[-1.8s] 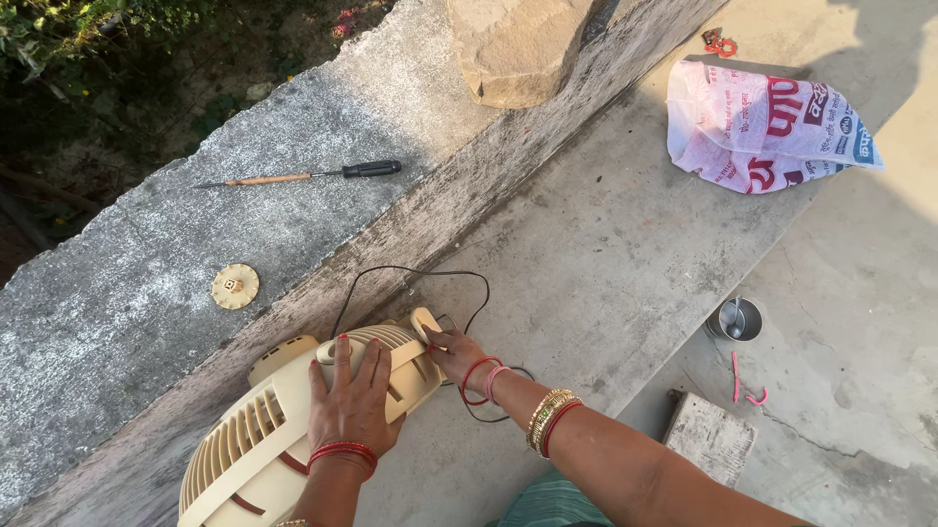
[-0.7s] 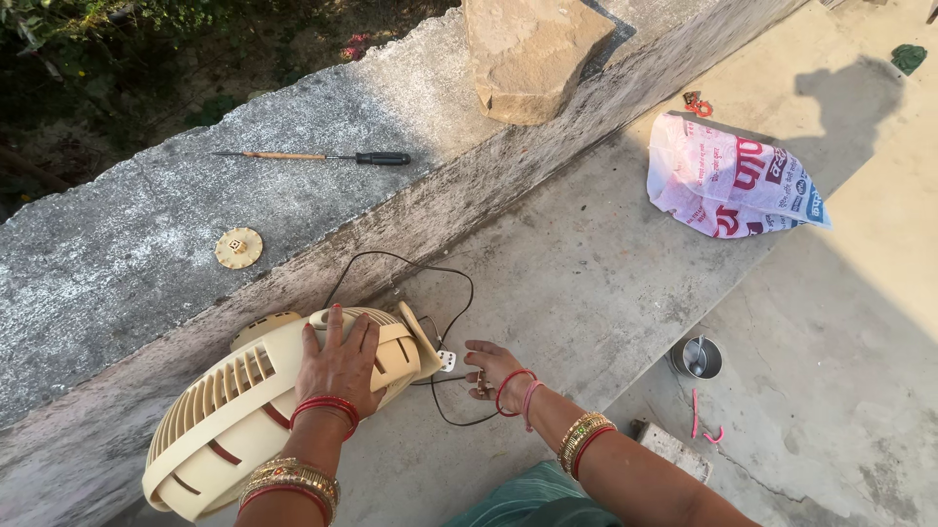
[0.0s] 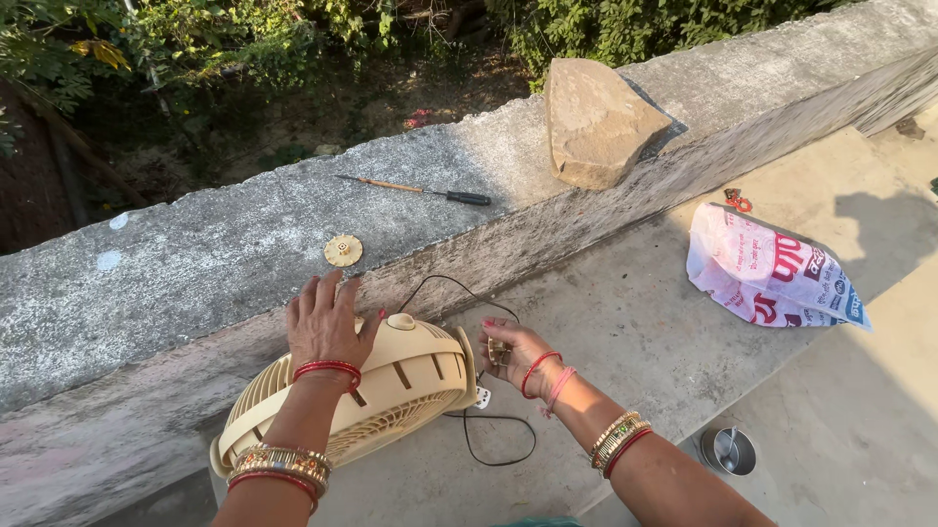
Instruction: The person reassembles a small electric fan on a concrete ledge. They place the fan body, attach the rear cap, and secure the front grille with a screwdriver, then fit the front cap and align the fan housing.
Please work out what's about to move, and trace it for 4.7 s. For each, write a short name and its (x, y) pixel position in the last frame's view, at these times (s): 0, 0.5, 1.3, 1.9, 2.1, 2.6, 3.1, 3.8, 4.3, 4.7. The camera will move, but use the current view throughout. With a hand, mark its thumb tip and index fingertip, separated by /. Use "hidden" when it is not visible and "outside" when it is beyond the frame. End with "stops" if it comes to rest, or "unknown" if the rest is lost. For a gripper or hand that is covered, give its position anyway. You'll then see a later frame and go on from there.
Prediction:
round cream plastic knob: (343, 250) (314, 245) (268, 257) (257, 258) (253, 257) (254, 253) (224, 363) outside outside outside
round cream plastic knob: (494, 351) (481, 330) (357, 234) (359, 230) (352, 225) (367, 222) stops
left hand: (380, 315)/(354, 279) (332, 294)/(333, 245) (286, 291)/(292, 260) (273, 285)/(286, 261) (274, 283)/(284, 263) (274, 276)/(279, 259) (275, 354)/(244, 326) outside outside outside
right hand: (489, 326)/(487, 321) (467, 342)/(468, 311) (363, 248)/(337, 215) (374, 229)/(342, 202) (359, 227)/(335, 194) (417, 307)/(404, 273) (431, 369)/(416, 330) (388, 516)/(367, 482) outside (379, 526)/(355, 489)

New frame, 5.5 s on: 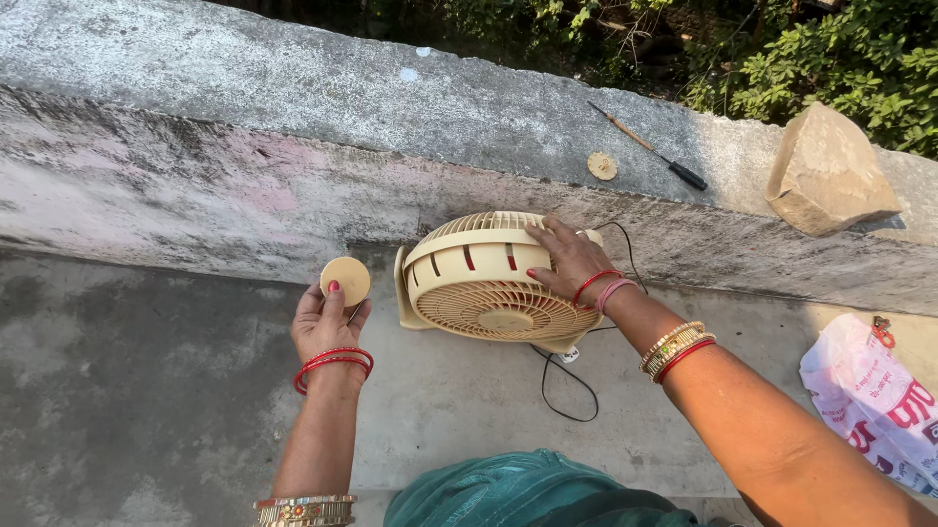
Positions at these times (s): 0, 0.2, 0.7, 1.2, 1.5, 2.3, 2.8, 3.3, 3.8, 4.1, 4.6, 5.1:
cream electric fan body: (498, 275) (501, 268) (505, 257) (505, 257) (511, 263) (538, 254) (533, 244) (508, 254) (512, 247) (523, 241) stops
round cream plastic knob: (344, 281) (345, 270) (476, 224) (581, 255) (641, 277) (626, 278) (542, 267) (382, 266) (397, 230) (479, 202) (554, 205) (593, 214)
left hand: (333, 282)/(335, 274) (334, 273)/(334, 264) (464, 220)/(469, 215) (568, 248)/(571, 245) (591, 262)/(584, 221) (619, 302)/(632, 246) (546, 296)/(537, 241) (392, 271)/(372, 254) (394, 230)/(395, 222) (469, 201)/(466, 182) (539, 209)/(538, 189) (576, 218)/(577, 201)
right hand: (530, 273)/(530, 226) (528, 271)/(526, 223) (543, 225)/(543, 196) (587, 259)/(585, 244) (646, 280)/(642, 269) (638, 280)/(632, 261) (544, 263)/(539, 241) (475, 243)/(479, 205) (469, 236)/(474, 205) (518, 193)/(508, 178) (569, 212)/(564, 182) (606, 229)/(607, 182)

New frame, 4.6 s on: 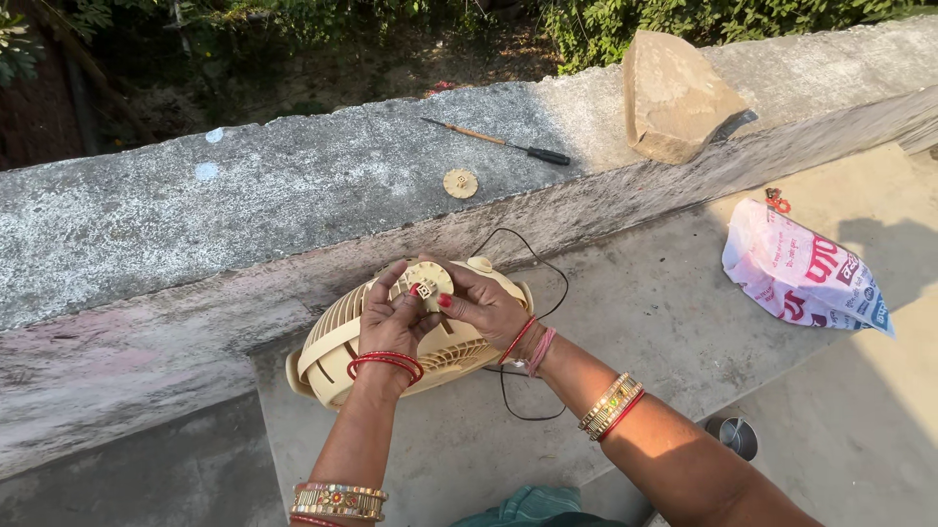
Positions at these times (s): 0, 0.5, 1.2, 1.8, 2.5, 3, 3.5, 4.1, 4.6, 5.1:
round cream plastic knob: (425, 285) (469, 284) (577, 300) (542, 320) (522, 315) stops
left hand: (414, 292)/(405, 265) (456, 287)/(452, 262) (489, 346)/(464, 256) (493, 347)/(461, 273) (507, 338)/(493, 275) (526, 325)/(523, 305) (528, 324)/(526, 307) (526, 326)/(524, 309) (518, 330)/(518, 315) (515, 338)/(513, 314)
right hand: (440, 300)/(423, 260) (483, 312)/(467, 250) (577, 307)/(580, 279) (537, 327)/(542, 306) (525, 321)/(520, 305) (525, 324)/(517, 311) stops

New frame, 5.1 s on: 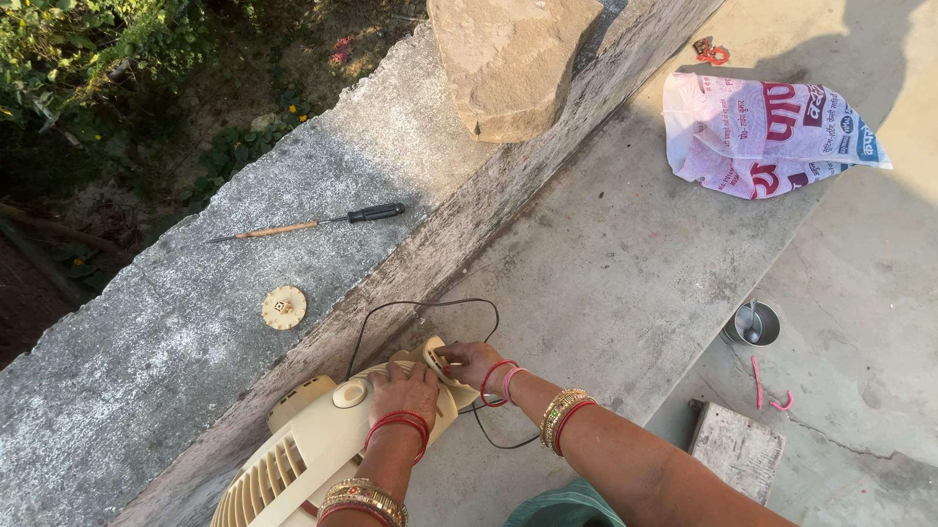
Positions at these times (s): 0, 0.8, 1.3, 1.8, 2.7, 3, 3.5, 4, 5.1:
cream electric fan body: (319, 461) (301, 462) (304, 460) (301, 461) stops
left hand: (429, 407)/(424, 372) (421, 394)/(428, 357) (420, 390)/(421, 359) (415, 397)/(429, 354) (430, 384)/(427, 352) (431, 385)/(426, 356) stops
right hand: (444, 372)/(437, 351) (443, 361)/(427, 333) (449, 358)/(427, 330) (446, 361)/(427, 329) (449, 362)/(434, 337) (442, 356)/(435, 344) (443, 352)/(438, 346) (454, 363)/(437, 352) (444, 361)/(426, 331)

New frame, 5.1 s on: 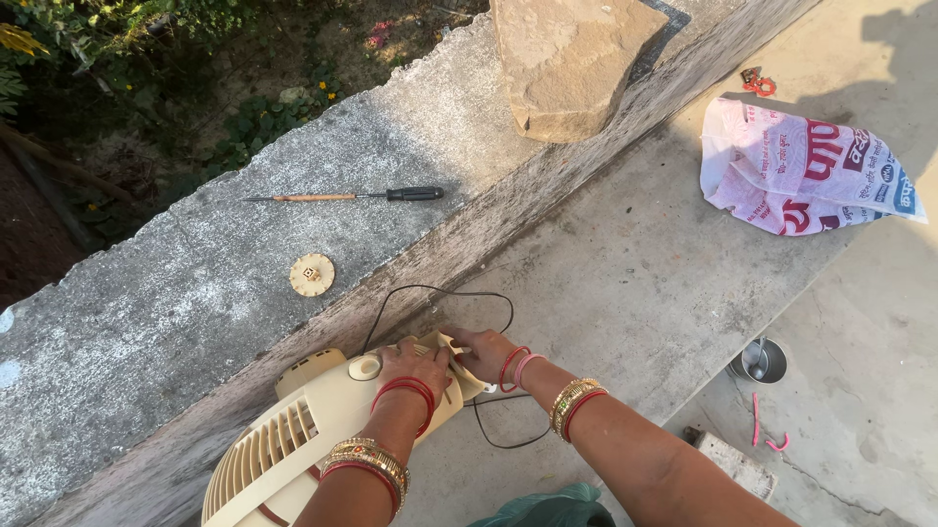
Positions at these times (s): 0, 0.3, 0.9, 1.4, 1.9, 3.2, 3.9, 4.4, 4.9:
left hand: (450, 381)/(442, 353) (445, 379)/(439, 355) (449, 382)/(441, 355) (447, 380)/(441, 351) (447, 381)/(439, 351) (445, 376)/(439, 350) (437, 377)/(443, 342) (447, 376)/(444, 332) (450, 381)/(433, 328)
right hand: (459, 357)/(443, 326) (448, 371)/(436, 321) (466, 366)/(452, 334) (454, 354)/(445, 337) (461, 363)/(447, 332) (453, 357)/(448, 339) stops

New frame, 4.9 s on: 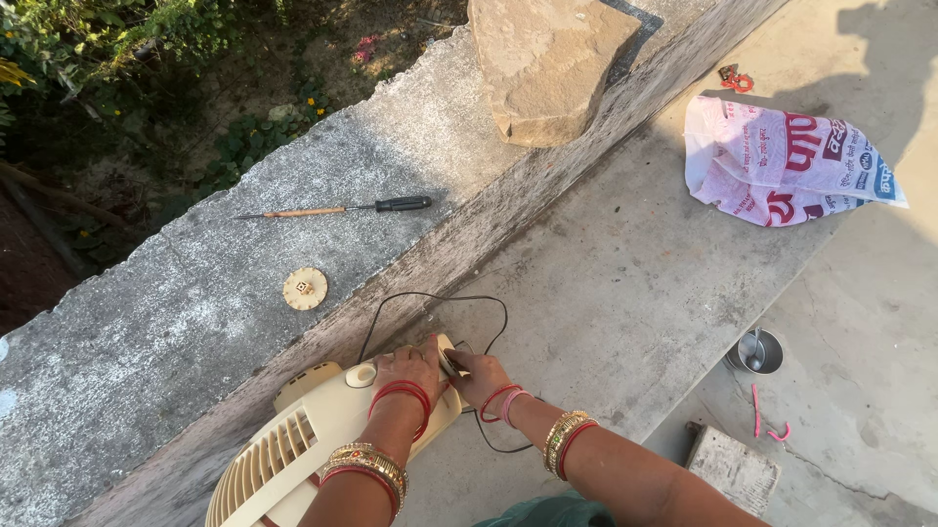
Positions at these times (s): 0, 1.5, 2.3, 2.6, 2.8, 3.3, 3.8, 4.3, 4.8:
cream electric fan body: (315, 451) (317, 451) (317, 443) (312, 462) (309, 467) (309, 453) (403, 513) outside outside
left hand: (447, 388)/(428, 335) (441, 383)/(441, 354) (446, 383)/(442, 340) (425, 404)/(408, 351) (353, 449)/(306, 396) (338, 459)/(275, 413) (363, 453)/(342, 443) (364, 480)/(346, 475) outside
right hand: (453, 372)/(447, 351) (455, 367)/(449, 358) (460, 388)/(445, 346) (439, 391)/(441, 337) (446, 389)/(444, 333) (446, 390)/(432, 336) (448, 445)/(422, 388) (450, 405)/(457, 358) (439, 378)/(431, 350)

